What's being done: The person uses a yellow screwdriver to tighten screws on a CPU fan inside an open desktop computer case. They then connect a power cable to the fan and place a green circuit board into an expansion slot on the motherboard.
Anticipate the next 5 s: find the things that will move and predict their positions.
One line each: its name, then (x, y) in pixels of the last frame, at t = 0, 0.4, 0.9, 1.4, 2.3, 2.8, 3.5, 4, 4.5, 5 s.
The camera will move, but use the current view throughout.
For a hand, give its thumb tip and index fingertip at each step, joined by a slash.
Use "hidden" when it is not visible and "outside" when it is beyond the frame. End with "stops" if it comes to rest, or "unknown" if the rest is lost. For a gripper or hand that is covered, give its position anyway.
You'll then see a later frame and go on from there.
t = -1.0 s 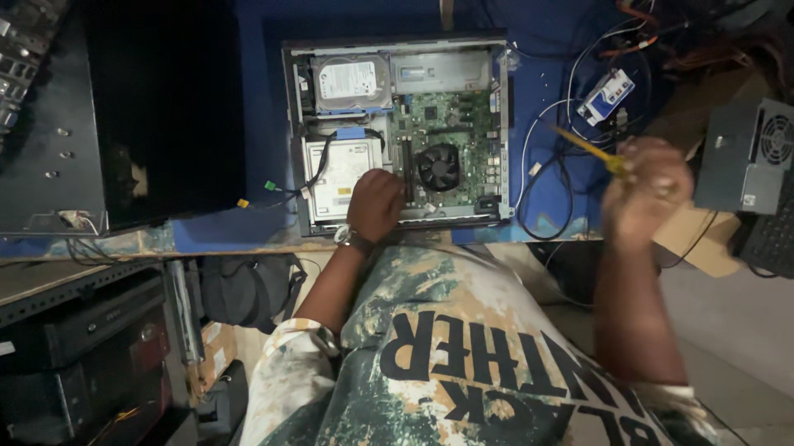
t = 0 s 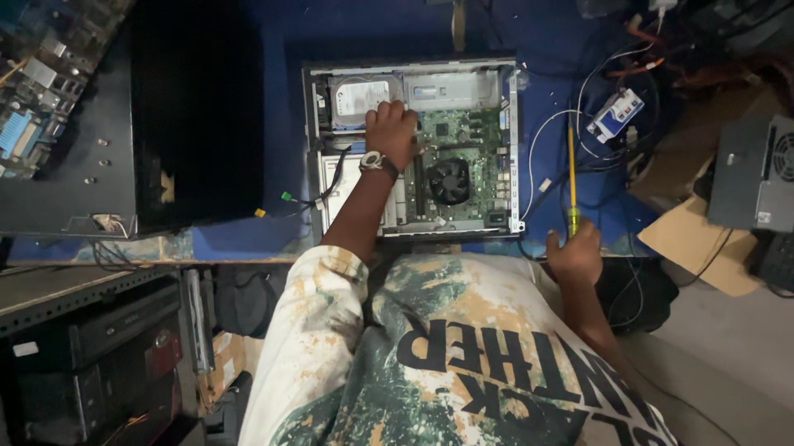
left hand: (420, 150)/(414, 121) (416, 142)/(414, 114) (416, 137)/(421, 112) (420, 216)/(425, 166) (423, 213)/(405, 164) (411, 190)/(406, 176) (418, 214)/(409, 162) (421, 217)/(404, 165) (424, 203)/(415, 194) (420, 199)/(412, 185)
right hand: (550, 234)/(582, 221) (538, 220)/(577, 199) (492, 209)/(522, 180) stops

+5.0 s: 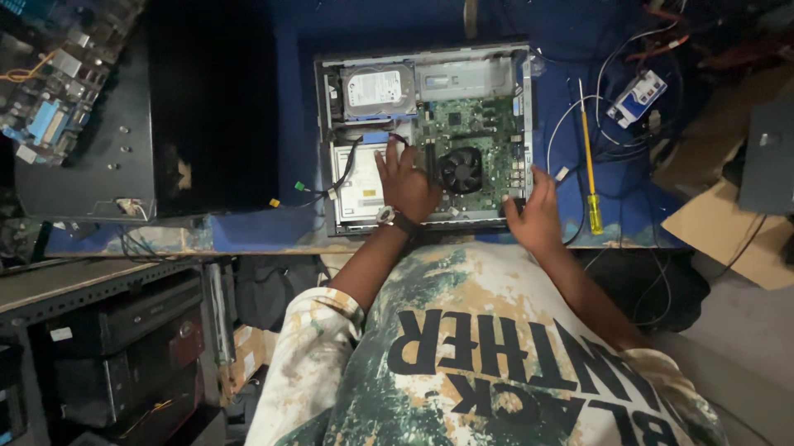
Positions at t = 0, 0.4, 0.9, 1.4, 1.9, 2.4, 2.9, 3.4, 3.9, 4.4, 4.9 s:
green RAM stick: (432, 171) (450, 167) (473, 221) (478, 228) (473, 216) (487, 207) (494, 201) (492, 207) (492, 214) (439, 193) (430, 177)
small white eraser: (562, 173) (562, 173) (562, 173) (562, 173) (562, 175) (561, 177) (538, 197) (505, 224) (522, 220) (578, 162) (578, 159)
left hand: (433, 188)/(424, 175) (429, 194)/(430, 186) (455, 215)/(463, 209) (481, 238)/(483, 231) (473, 216)/(476, 217) (485, 211)/(492, 198) (492, 201)/(499, 184) (489, 205)/(499, 197) (489, 211)/(499, 200) (441, 193)/(437, 185) (428, 177)/(421, 180)
right hand: (507, 198)/(535, 169) (510, 199)/(531, 176) (491, 237)/(479, 230) (481, 250)/(483, 240) (561, 172)/(565, 159) (559, 181)/(560, 174) (534, 204)/(536, 190) (511, 228)/(506, 212) (518, 227)/(517, 211) (574, 158)/(575, 151) (545, 156)/(549, 146)

